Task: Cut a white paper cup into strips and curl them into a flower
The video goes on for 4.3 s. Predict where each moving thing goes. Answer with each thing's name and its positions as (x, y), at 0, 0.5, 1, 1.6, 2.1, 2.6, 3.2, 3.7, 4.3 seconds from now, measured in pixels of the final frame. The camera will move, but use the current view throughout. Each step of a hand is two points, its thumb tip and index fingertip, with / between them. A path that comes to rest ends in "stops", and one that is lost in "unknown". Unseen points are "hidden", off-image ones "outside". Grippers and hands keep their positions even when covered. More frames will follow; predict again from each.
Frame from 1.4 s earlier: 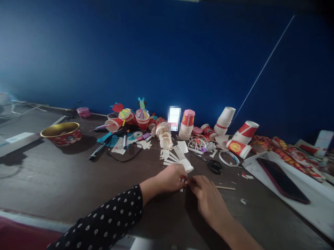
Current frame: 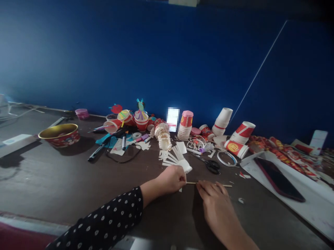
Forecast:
left hand: (182, 183)/(183, 187) (180, 184)/(186, 181) (182, 185)/(183, 183) (181, 186)/(183, 176) (181, 186)/(183, 175) (180, 179)/(183, 176) (182, 176)/(181, 182) stops
right hand: (206, 194)/(194, 186) (206, 194)/(195, 184) (204, 192)/(195, 185) (201, 188)/(194, 181) (199, 188)/(194, 184) (195, 185)/(192, 186) (196, 184)/(192, 186) (195, 182)/(192, 184) (200, 184)/(194, 174)

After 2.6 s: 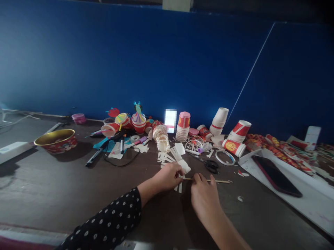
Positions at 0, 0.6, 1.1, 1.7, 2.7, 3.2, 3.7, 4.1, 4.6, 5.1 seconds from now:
right hand: (195, 186)/(192, 186) (195, 184)/(192, 186) (194, 182)/(191, 184) (199, 185)/(194, 175) (198, 184)/(192, 177) (197, 182)/(192, 182) (196, 181)/(192, 182) (196, 181)/(192, 182) (198, 180)/(193, 178) (196, 173)/(195, 179)

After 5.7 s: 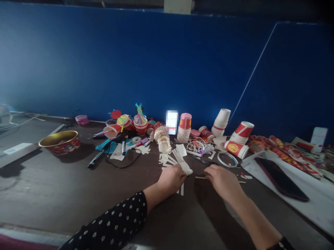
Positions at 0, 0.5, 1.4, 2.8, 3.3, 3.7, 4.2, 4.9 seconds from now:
right hand: (208, 174)/(205, 176) (189, 173)/(185, 176) (187, 175)/(183, 176) (191, 175)/(184, 175) (191, 174)/(186, 175) stops

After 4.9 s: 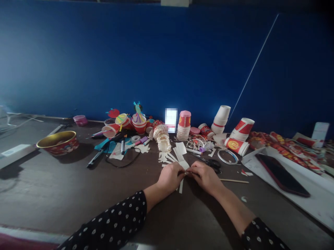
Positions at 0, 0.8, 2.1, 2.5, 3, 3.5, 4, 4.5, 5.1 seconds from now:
thin wooden stick: (224, 180) (220, 180) (209, 181) (209, 184) (209, 184) (211, 187) stops
left hand: (184, 174)/(184, 175) (181, 194)/(181, 182) (182, 193)/(184, 188) (184, 191)/(184, 188) (184, 185)/(184, 189) (182, 188)/(184, 189) (182, 187)/(184, 190) (183, 189)/(185, 189) (182, 190)/(181, 195)
right hand: (189, 172)/(185, 173) (210, 176)/(207, 172) (198, 181)/(195, 185) (196, 183)/(192, 186) (188, 187)/(188, 189) (190, 187)/(189, 190) stops

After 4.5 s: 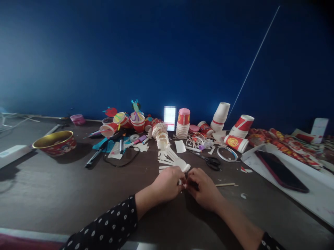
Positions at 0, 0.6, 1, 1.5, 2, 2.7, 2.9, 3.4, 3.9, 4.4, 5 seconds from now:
white paper cup piece cut into strips: (178, 162) (178, 165) (178, 164) (180, 153) stops
thin wooden stick: (209, 185) (209, 185) (209, 185) (205, 171) stops
left hand: (182, 187)/(184, 187) (182, 188)/(181, 193) (182, 186)/(181, 190) (181, 171)/(181, 174) (181, 171)/(181, 175) (182, 174)/(183, 174) (182, 173)/(183, 174) (181, 172)/(182, 175) stops
right hand: (189, 186)/(188, 188) (190, 186)/(188, 188) (188, 184)/(186, 187) (187, 168)/(186, 172) (186, 170)/(186, 174) (185, 170)/(185, 173) (186, 170)/(186, 173) (189, 171)/(186, 173) (187, 170)/(187, 175) stops

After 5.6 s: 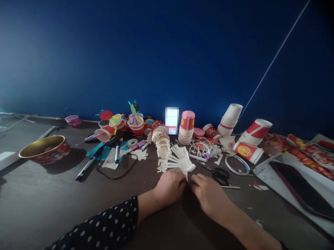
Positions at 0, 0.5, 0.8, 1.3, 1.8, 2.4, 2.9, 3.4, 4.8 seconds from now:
left hand: (183, 181)/(184, 185) (183, 182)/(184, 184) (184, 182)/(183, 185) (185, 182)/(184, 185) (184, 181)/(185, 184) (184, 181)/(184, 182) (180, 173)/(185, 176) (181, 179)/(185, 180) (179, 177)/(185, 176)
right hand: (193, 187)/(190, 190) (192, 185)/(189, 187) (192, 186)/(188, 186) (193, 185)/(189, 186) (198, 190)/(191, 191) (196, 189)/(190, 190) (194, 185)/(189, 185) (195, 187)/(189, 183) (199, 186)/(192, 182)

